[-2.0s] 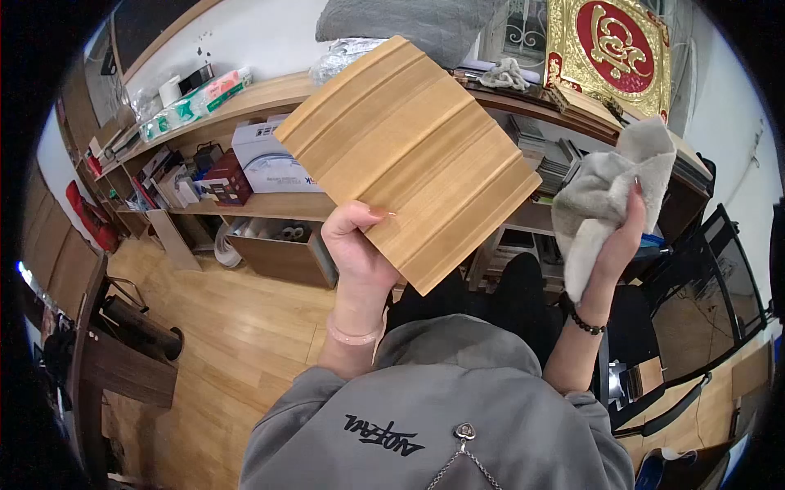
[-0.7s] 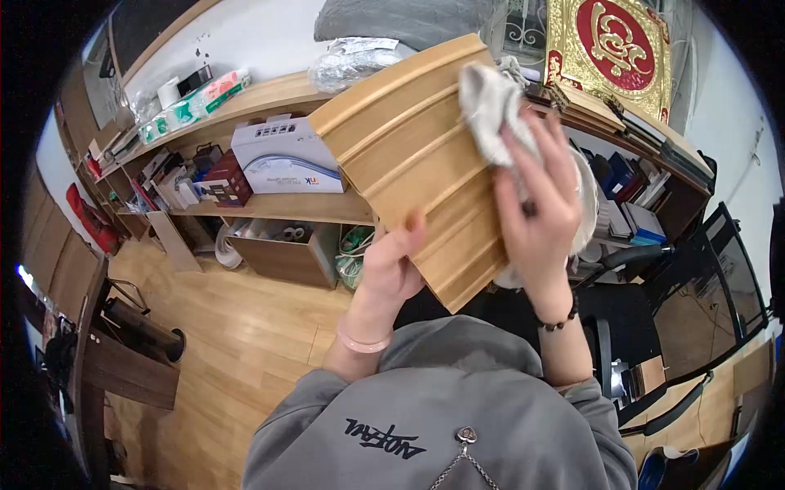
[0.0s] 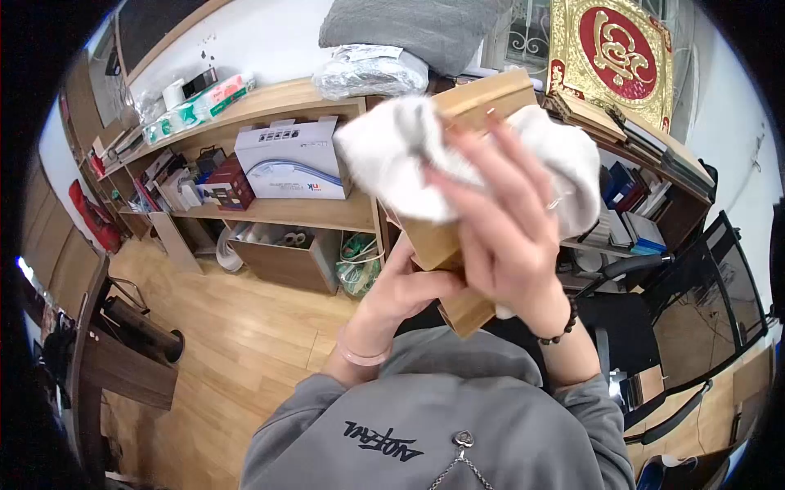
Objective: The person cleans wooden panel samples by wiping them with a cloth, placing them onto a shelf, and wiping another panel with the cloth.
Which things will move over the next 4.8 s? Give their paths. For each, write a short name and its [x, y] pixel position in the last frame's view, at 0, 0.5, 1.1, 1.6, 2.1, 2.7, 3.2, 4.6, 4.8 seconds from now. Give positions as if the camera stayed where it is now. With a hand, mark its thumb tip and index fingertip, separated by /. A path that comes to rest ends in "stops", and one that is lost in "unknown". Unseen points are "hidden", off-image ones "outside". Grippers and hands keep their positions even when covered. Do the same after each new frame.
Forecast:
tan ribbed wooden panel: [454, 202] [465, 212] [439, 192] [444, 220] [448, 212] [434, 184] [405, 172] [439, 191] [447, 170]
off-white cleaning cloth: [454, 159] [517, 104] [414, 233] [481, 183] [555, 181] [511, 144] [464, 231] [505, 140] [429, 228]
left hand: [450, 281]/[447, 205] [478, 289]/[461, 223] [455, 245]/[457, 204] [458, 261]/[460, 210] [447, 247]/[451, 201] [402, 217]/[426, 176] [350, 201]/[385, 158] [392, 200]/[443, 173] [403, 211]/[429, 170]
right hand: [477, 190]/[461, 157] [496, 153]/[482, 111] [439, 251]/[421, 237] [496, 202]/[496, 176] [576, 194]/[598, 157] [496, 205]/[514, 154] [504, 242]/[530, 198] [497, 211]/[498, 159] [470, 254]/[458, 213]

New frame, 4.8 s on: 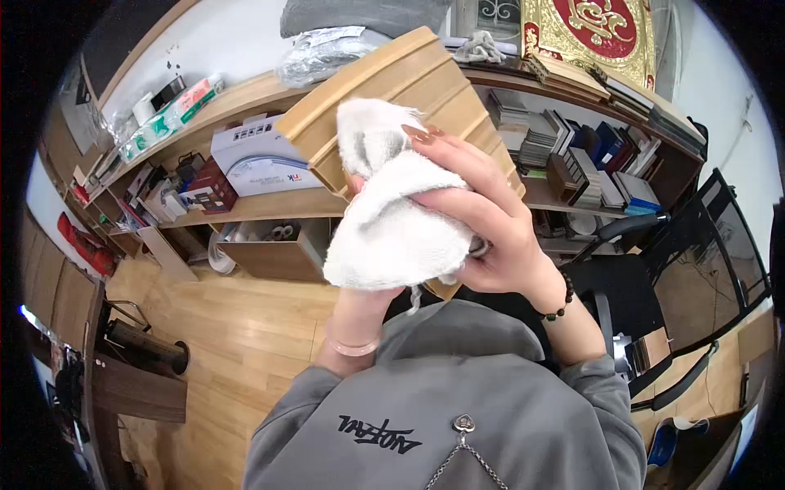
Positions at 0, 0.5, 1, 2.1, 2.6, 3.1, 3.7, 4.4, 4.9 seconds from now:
tan ribbed wooden panel: [405, 141] [368, 171] [349, 174] [332, 169] [338, 173] [388, 137] [433, 151] [495, 183] [473, 187]
off-white cleaning cloth: [390, 206] [488, 267] [484, 282] [431, 286] [486, 230] [385, 180] [505, 134] [515, 247] [507, 235]
left hand: [357, 192]/[388, 144] [318, 148]/[340, 136] [292, 156]/[310, 139] [272, 156]/[290, 139] [283, 161]/[307, 141] [359, 176]/[384, 144] [472, 233]/[463, 182] [494, 198]/[503, 181] [460, 188]/[477, 186]
right hand: [442, 229]/[418, 186] [510, 286]/[501, 270] [508, 279]/[497, 274] [458, 294]/[444, 286] [495, 245]/[494, 239] [466, 180]/[443, 160] [482, 166]/[484, 141] [532, 241]/[520, 236] [526, 224]/[512, 221]

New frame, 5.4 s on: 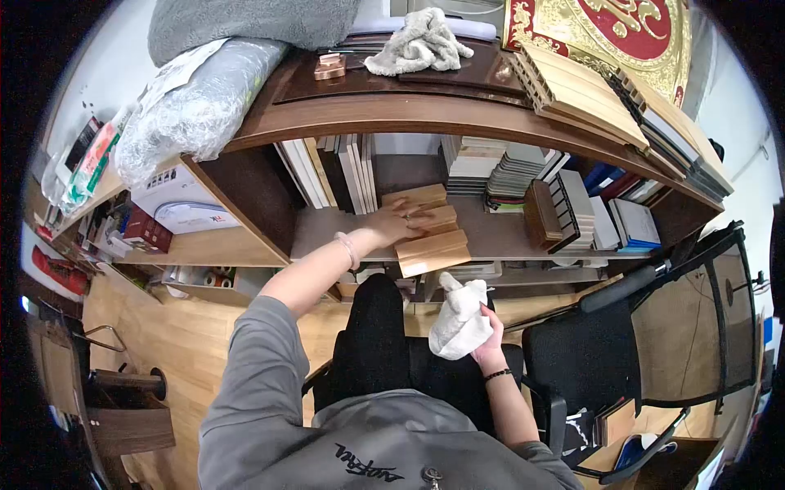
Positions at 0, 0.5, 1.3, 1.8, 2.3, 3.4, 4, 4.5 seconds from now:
tan ribbed wooden panel: [424, 229] [421, 221] [414, 184] [414, 181] [411, 171] [411, 171] hidden hidden
off-white cleaning cloth: [460, 318] hidden hidden [450, 313] [456, 324] [458, 424] [474, 434] [215, 479]
oak-grain ribbed panel with pale back and label: [581, 94] [581, 94] [581, 94] [581, 94] [581, 94] [451, 341] [296, 367] [237, 349]
left hand: [405, 234]/[426, 228] [442, 246]/[435, 221] [430, 195]/[431, 174] [432, 193]/[430, 170] [622, 147]/[651, 119] [357, 370]/[369, 365] [196, 447]/[229, 399] [136, 434]/[148, 384]

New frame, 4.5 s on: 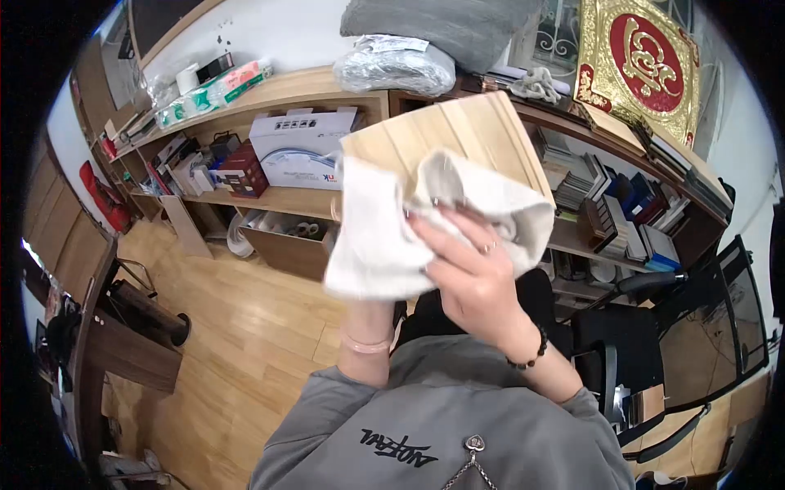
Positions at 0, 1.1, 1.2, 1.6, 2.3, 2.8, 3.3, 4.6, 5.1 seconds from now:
off-white cleaning cloth: [423, 227] [467, 222] [469, 227] [470, 240] [470, 233] [469, 236] [449, 237] [461, 269] [473, 290]
oak-grain ribbed panel with pale back and label: [448, 178] [460, 199] [452, 196] [464, 202] [462, 196] [465, 199] [454, 195] [453, 204] [469, 214]
left hand: [368, 163]/[402, 147] [431, 196]/[446, 176] [412, 199]/[433, 174] [372, 216]/[413, 175] [418, 265]/[400, 194] [397, 265]/[390, 194] [404, 272]/[368, 187] [378, 171]/[421, 158] [397, 176]/[440, 164]
right hand: [453, 241]/[432, 230] [491, 225]/[469, 198] [541, 207]/[526, 167] [644, 431]/[661, 405] [669, 420]/[688, 378] [681, 433]/[707, 378] outside/[683, 412] [479, 275]/[456, 260] [507, 300]/[488, 298]

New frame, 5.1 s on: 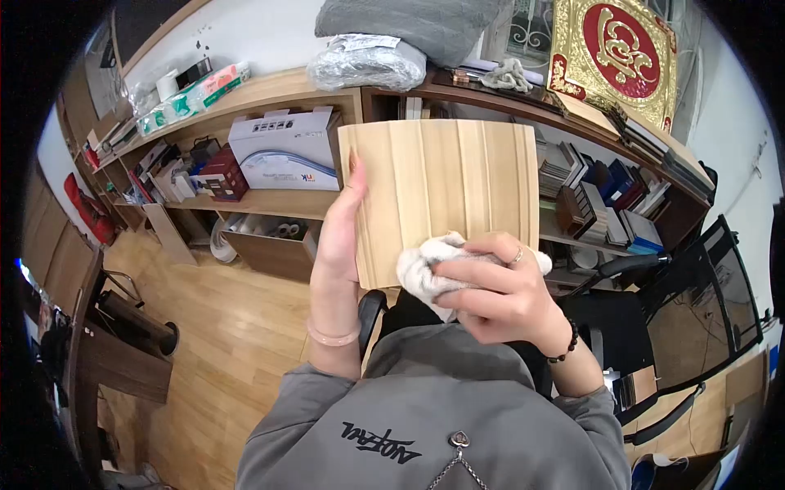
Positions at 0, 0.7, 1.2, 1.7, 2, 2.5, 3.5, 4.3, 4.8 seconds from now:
off-white cleaning cloth: [442, 269] [486, 218] [471, 249] [474, 240] [504, 201] [561, 269] [594, 221] [448, 256] [511, 214]
oak-grain ribbed panel with pale back and label: [442, 202] [437, 210] [431, 190] [444, 176] [500, 199] [496, 195] [456, 195] [397, 148] [409, 152]
left hand: [362, 162]/[405, 151] [345, 168]/[385, 153] [355, 165]/[388, 149] [372, 183]/[398, 160] [447, 208]/[470, 190] [479, 235]/[501, 220] [395, 176]/[430, 163] [377, 196]/[402, 155] [412, 212]/[429, 175]
right hand: [477, 278]/[457, 276] [527, 224]/[517, 216] [490, 271]/[480, 259] [492, 257]/[484, 242] [519, 225]/[532, 198] [583, 220]/[552, 192] [606, 195]/[612, 175] [458, 266]/[458, 238] [491, 231]/[501, 202]

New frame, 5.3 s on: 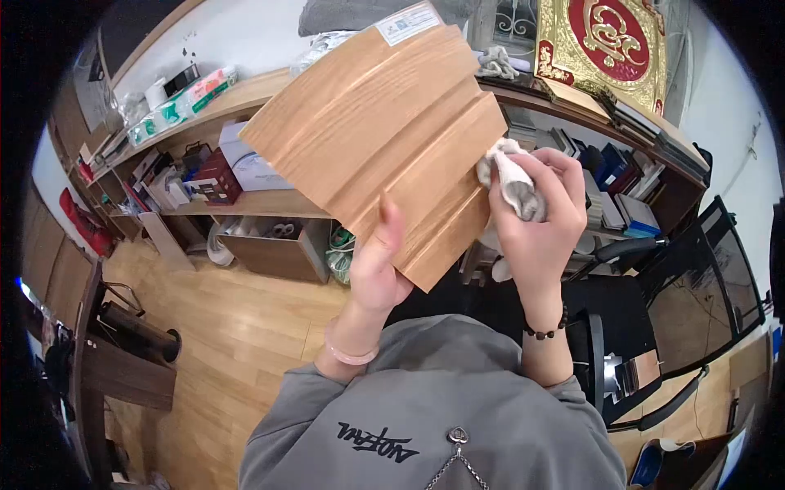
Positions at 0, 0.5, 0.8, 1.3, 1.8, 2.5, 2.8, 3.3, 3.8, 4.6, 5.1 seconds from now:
off-white cleaning cloth: [513, 184] [493, 203] [520, 189] [480, 191] [429, 266] [495, 204] [506, 180] [472, 241] [549, 186] [556, 181] [553, 195]
oak-grain ribbed panel with pale back and label: [383, 145] [397, 144] [399, 144] [372, 143] [397, 162] [373, 159] [363, 158] [343, 146] [409, 153] [442, 171] [465, 189]
left hand: [385, 209]/[407, 169] [392, 206]/[399, 167] [397, 209]/[412, 172] [340, 196]/[373, 149] [326, 175]/[361, 147] [309, 180]/[346, 145] [300, 185]/[341, 147] [311, 196]/[340, 150] [383, 185]/[414, 156] [419, 270]/[442, 201] [434, 267]/[452, 204]
right hand: [478, 213]/[493, 182] [478, 222]/[484, 190] [498, 205]/[514, 180] [466, 220]/[476, 190] [458, 247]/[466, 222] [496, 218]/[499, 186] [490, 191]/[506, 158] [482, 235]/[490, 204] [534, 180]/[556, 155] [542, 202]/[552, 164] [540, 202]/[543, 172]

